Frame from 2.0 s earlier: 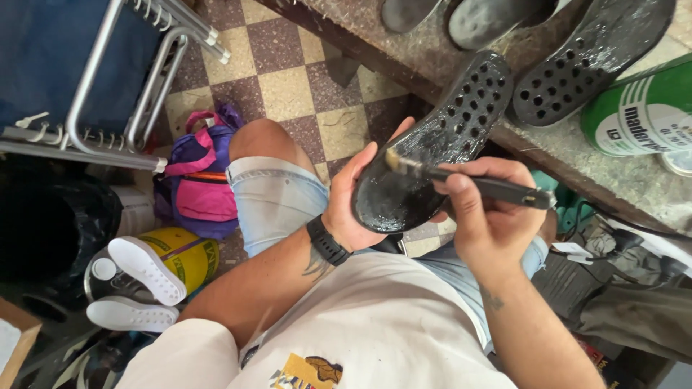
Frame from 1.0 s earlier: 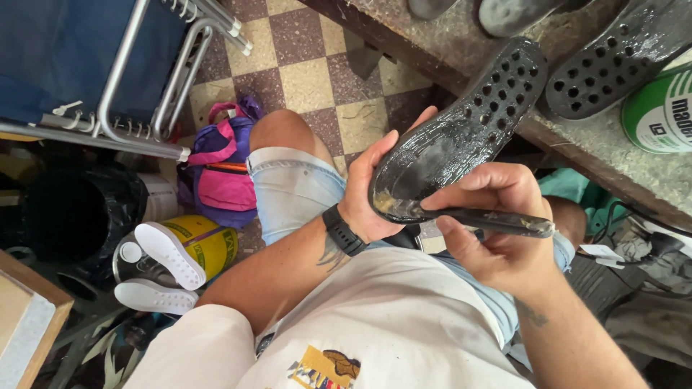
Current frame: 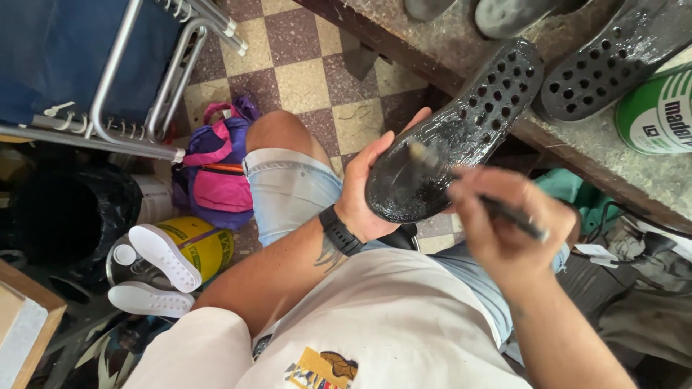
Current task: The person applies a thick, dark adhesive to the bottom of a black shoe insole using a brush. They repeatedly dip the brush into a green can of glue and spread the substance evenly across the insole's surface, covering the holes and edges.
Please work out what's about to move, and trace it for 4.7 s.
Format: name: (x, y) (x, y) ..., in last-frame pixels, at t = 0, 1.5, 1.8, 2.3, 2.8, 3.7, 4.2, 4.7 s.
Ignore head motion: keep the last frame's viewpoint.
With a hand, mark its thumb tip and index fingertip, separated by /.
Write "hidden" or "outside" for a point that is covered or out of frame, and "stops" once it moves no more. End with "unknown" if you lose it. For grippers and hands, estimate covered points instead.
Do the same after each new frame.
black perforated insole: (456, 134) (448, 148) (447, 145) (448, 141) (450, 136) (451, 131) stops
black-handled glue brush: (478, 192) outside outside outside (643, 152) (463, 213) (481, 200) (467, 186)
left hand: (393, 133)/(430, 109) (391, 135)/(448, 139) (392, 131)/(447, 138) (393, 128)/(447, 136) (393, 127)/(446, 126) (395, 126)/(437, 117) (393, 127)/(432, 133) (396, 128)/(433, 133)
right hand: (454, 193)/(463, 183) outside outside outside (680, 156)/(672, 153) (451, 215)/(456, 200) (463, 207)/(476, 194) (446, 203)/(464, 180)

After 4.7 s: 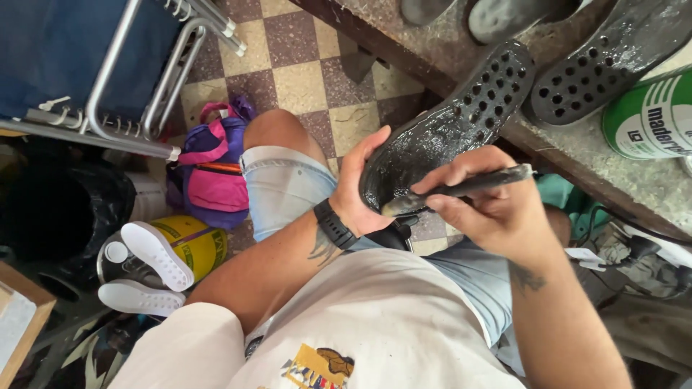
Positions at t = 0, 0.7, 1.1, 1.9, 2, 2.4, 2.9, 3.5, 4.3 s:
black perforated insole: (448, 132) (449, 133) (447, 136) (432, 141) (429, 143) (429, 143) (430, 148) (435, 149) (431, 145)
black-handled glue brush: (458, 188) (518, 148) (484, 160) (527, 115) (527, 92) (591, 65) (552, 104) (557, 123) (454, 213)
left hand: (390, 130)/(426, 135) (390, 129)/(427, 113) (389, 132)/(427, 110) (376, 129)/(441, 136) (372, 130)/(439, 138) (373, 139)/(436, 142) (378, 143)/(433, 148) (382, 148)/(435, 154) (377, 145)/(425, 148)
right hand: (437, 205)/(456, 182) (500, 137)/(521, 144) (472, 146)/(501, 150) (504, 105)/(524, 100) (508, 85)/(527, 80) (562, 56)/(575, 50) (534, 103)/(556, 99) (537, 123)/(548, 118) (456, 214)/(453, 200)

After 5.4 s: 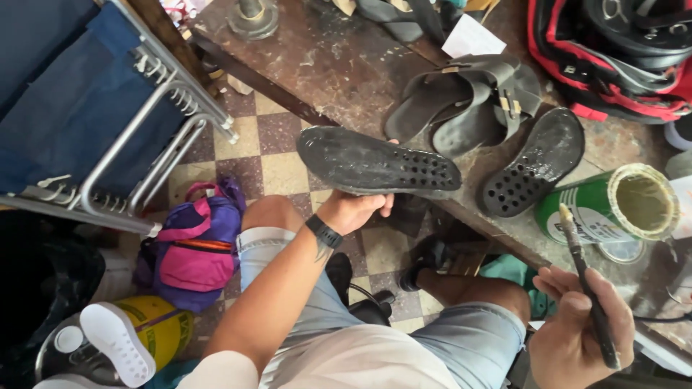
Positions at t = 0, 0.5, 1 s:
black perforated insole: (378, 163) (327, 185) (199, 250)
black-handled glue brush: (587, 283) (544, 191) hidden
left hand: (382, 199)/(392, 154) (289, 200)/(357, 173) (149, 267)/(225, 238)
right hand: (584, 293)/(595, 274) (465, 199)/(550, 185) unknown

